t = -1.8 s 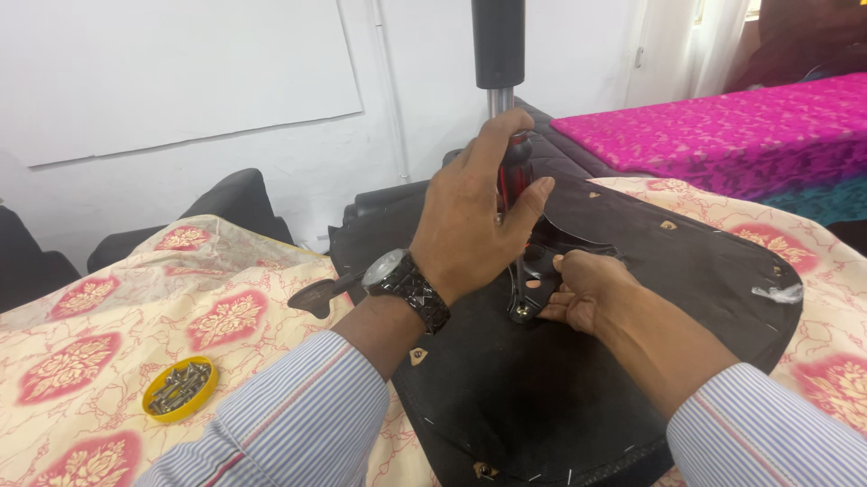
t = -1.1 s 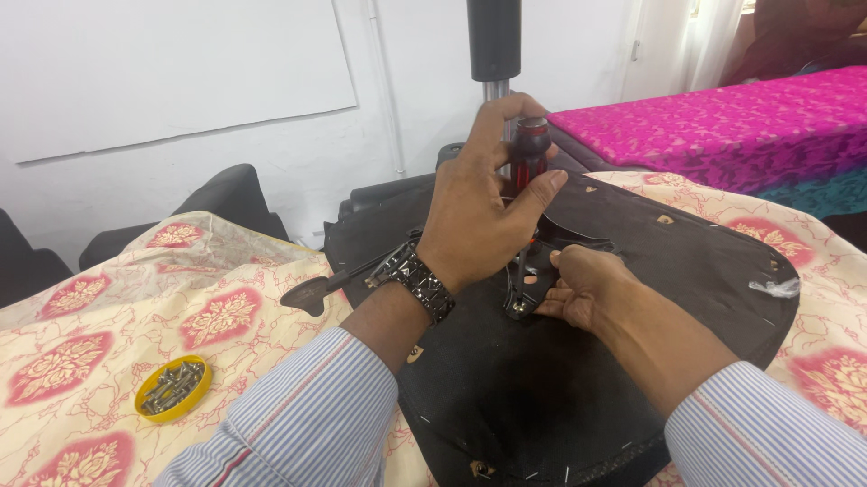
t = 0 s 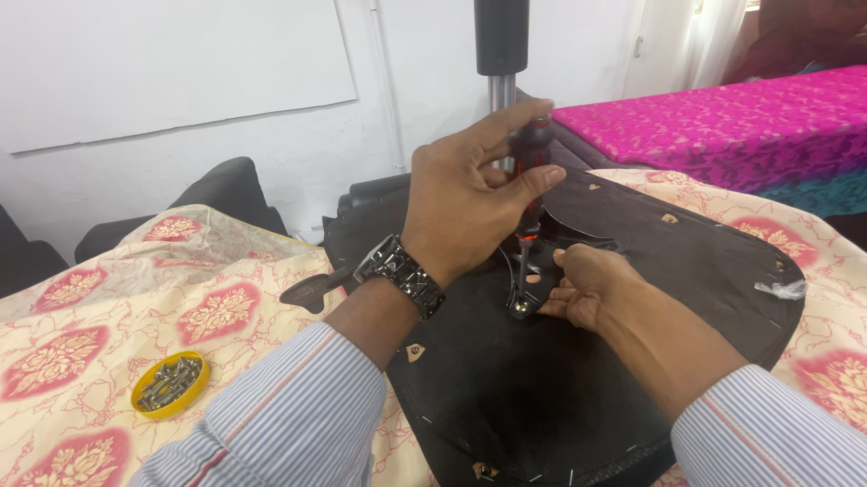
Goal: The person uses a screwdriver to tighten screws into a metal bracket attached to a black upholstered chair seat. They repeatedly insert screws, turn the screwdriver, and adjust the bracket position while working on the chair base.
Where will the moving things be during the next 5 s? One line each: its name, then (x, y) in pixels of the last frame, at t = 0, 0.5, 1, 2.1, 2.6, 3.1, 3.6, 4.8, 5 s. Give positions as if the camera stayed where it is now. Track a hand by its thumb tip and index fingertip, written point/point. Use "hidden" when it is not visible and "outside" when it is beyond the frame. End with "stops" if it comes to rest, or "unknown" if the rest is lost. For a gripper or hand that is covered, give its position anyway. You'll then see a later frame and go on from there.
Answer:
red and black screwdriver: (530, 206) (533, 207) (523, 204) (535, 213) (527, 208) (527, 210) (511, 211) (532, 216) (517, 210)
left hand: (557, 176)/(545, 100) (562, 179)/(540, 108) (542, 160)/(518, 115) (575, 182)/(567, 110) (545, 180)/(549, 105) (545, 183)/(528, 106) (553, 170)/(501, 113) (561, 181)/(557, 116) (547, 174)/(522, 105)
right hand: (560, 254)/(551, 268) (558, 254)/(546, 267) (559, 254)/(547, 266) (550, 262)/(538, 263) (549, 260)/(553, 272) (563, 243)/(556, 270) (560, 243)/(556, 269) (553, 247)/(578, 275) (554, 243)/(573, 274)

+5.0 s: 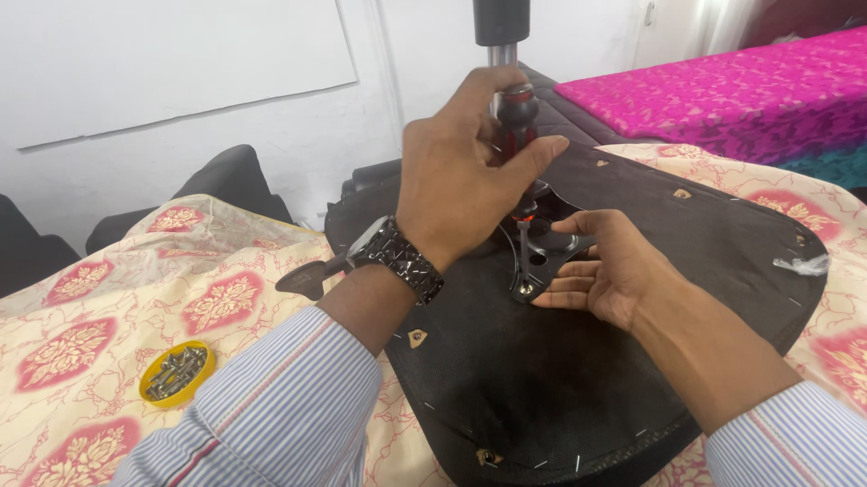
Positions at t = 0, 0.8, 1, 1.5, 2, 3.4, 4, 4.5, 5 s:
left hand: (551, 146)/(524, 72) (557, 147)/(548, 73) (539, 140)/(555, 68) (542, 134)/(521, 76) (536, 145)/(531, 72) (532, 131)/(538, 64) (557, 131)/(554, 38) (563, 147)/(562, 81) (547, 131)/(552, 68)
right hand: (560, 222)/(580, 254) (562, 223)/(587, 255) (566, 219)/(581, 257) (565, 213)/(554, 253) (566, 210)/(561, 252) (572, 206)/(575, 254) (568, 204)/(567, 254) (570, 207)/(593, 261) (576, 199)/(581, 258)

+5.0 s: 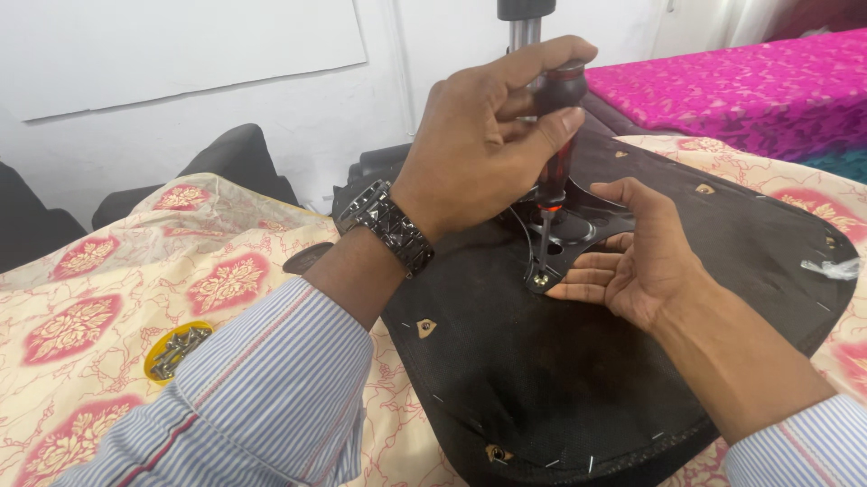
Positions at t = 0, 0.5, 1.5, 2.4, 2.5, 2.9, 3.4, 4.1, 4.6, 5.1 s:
red and black screwdriver: (554, 172) (538, 168) (541, 162) (535, 160) (538, 166) (529, 165) (552, 165) (558, 165) (568, 163) (551, 158)
left hand: (578, 112)/(587, 44) (587, 111)/(579, 12) (571, 99)/(566, 40) (552, 113)/(542, 45) (574, 119)/(548, 40) (590, 109)/outside (612, 130)/(598, 45) (599, 118)/(609, 36) (608, 126)/(630, 19) (585, 85)/(586, 38)
right hand: (599, 187)/(597, 248) (606, 180)/(597, 249) (594, 175)/(589, 243) (596, 179)/(596, 242) (596, 178)/(585, 242) (597, 176)/(587, 241) (604, 176)/(603, 245) (609, 173)/(606, 242) (607, 171)/(601, 242) (622, 165)/(604, 239)

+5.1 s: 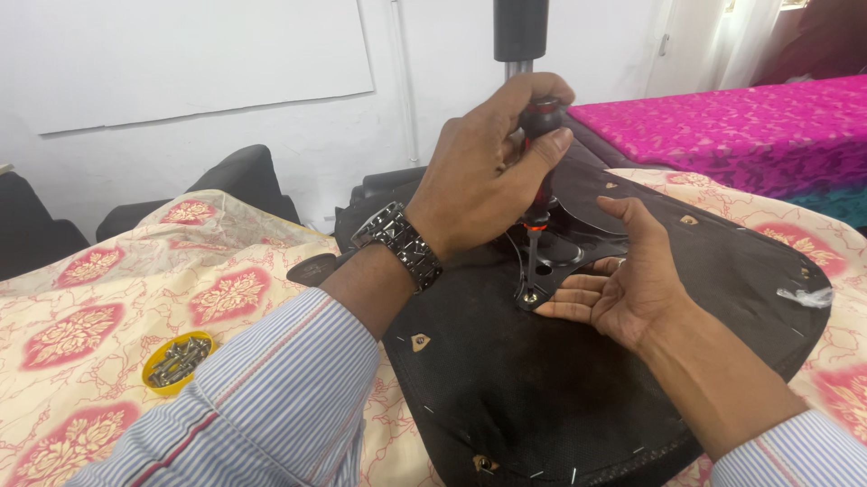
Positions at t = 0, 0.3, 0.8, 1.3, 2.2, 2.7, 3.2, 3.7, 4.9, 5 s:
red and black screwdriver: (538, 196) (541, 200) (545, 199) (546, 198) (544, 198) (543, 199) (529, 198) (538, 196) (268, 281) (238, 357)
left hand: (568, 134)/(570, 93) (586, 150)/(577, 89) (559, 147)/(577, 88) (563, 150)/(578, 93) (557, 143)/(587, 92) (576, 143)/(575, 87) (565, 144)/(524, 98) (557, 150)/(570, 88) (322, 161)/(329, 167) (331, 240)/(330, 246)

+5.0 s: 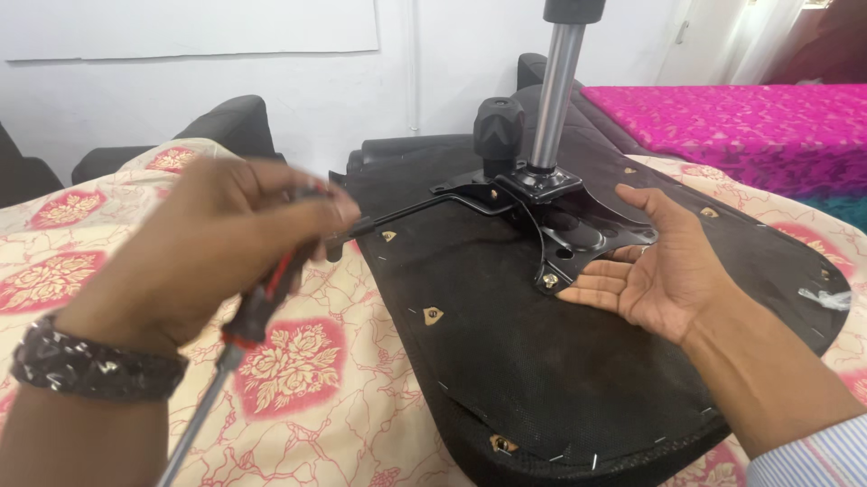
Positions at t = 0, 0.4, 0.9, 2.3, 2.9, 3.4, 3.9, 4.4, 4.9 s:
red and black screwdriver: (248, 329) (318, 367) (356, 310) (343, 314) stops
left hand: (352, 207)/(348, 214) (356, 290)/(333, 320) (359, 263)/(340, 272) (537, 305)/(537, 296) (522, 297)/(532, 288) (515, 299)/(531, 285) (519, 298)/(530, 284) stops
right hand: (627, 190)/(613, 262) (650, 204)/(639, 258) (516, 285)/(570, 297) (538, 288)/(568, 284) (532, 289)/(573, 283) (552, 290)/(546, 279) (549, 294)/(542, 282) (535, 291)/(563, 288) (553, 287)/(569, 269)

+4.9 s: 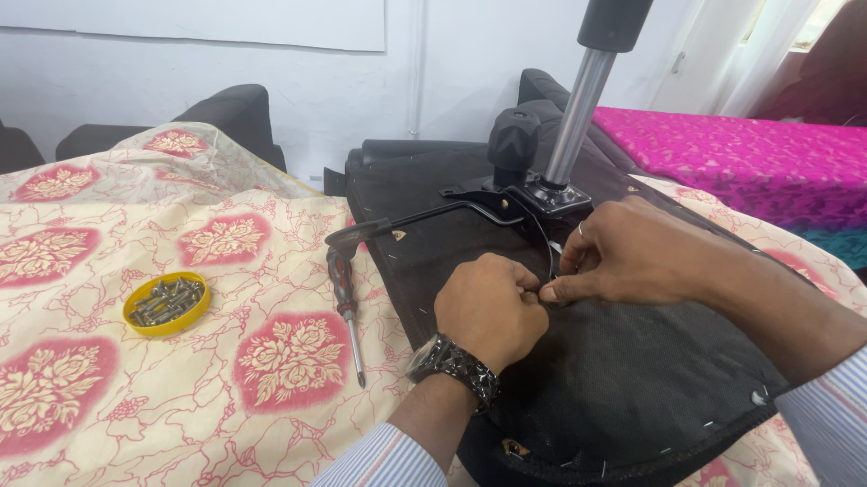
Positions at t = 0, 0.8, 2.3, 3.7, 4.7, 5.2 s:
small metal screw: hidden hidden (588, 242) (546, 287) hidden hidden
left hand: (528, 301)/(535, 290) (527, 299)/(535, 289) (552, 331)/(561, 323) (536, 276)/(528, 301) (170, 289)/(129, 288) (230, 297)/(148, 261)
right hand: (559, 297)/(574, 281) (557, 298)/(581, 285) (595, 251)/(588, 249) (542, 307)/(540, 282) (533, 291)/(536, 295) (531, 291)/(535, 297)

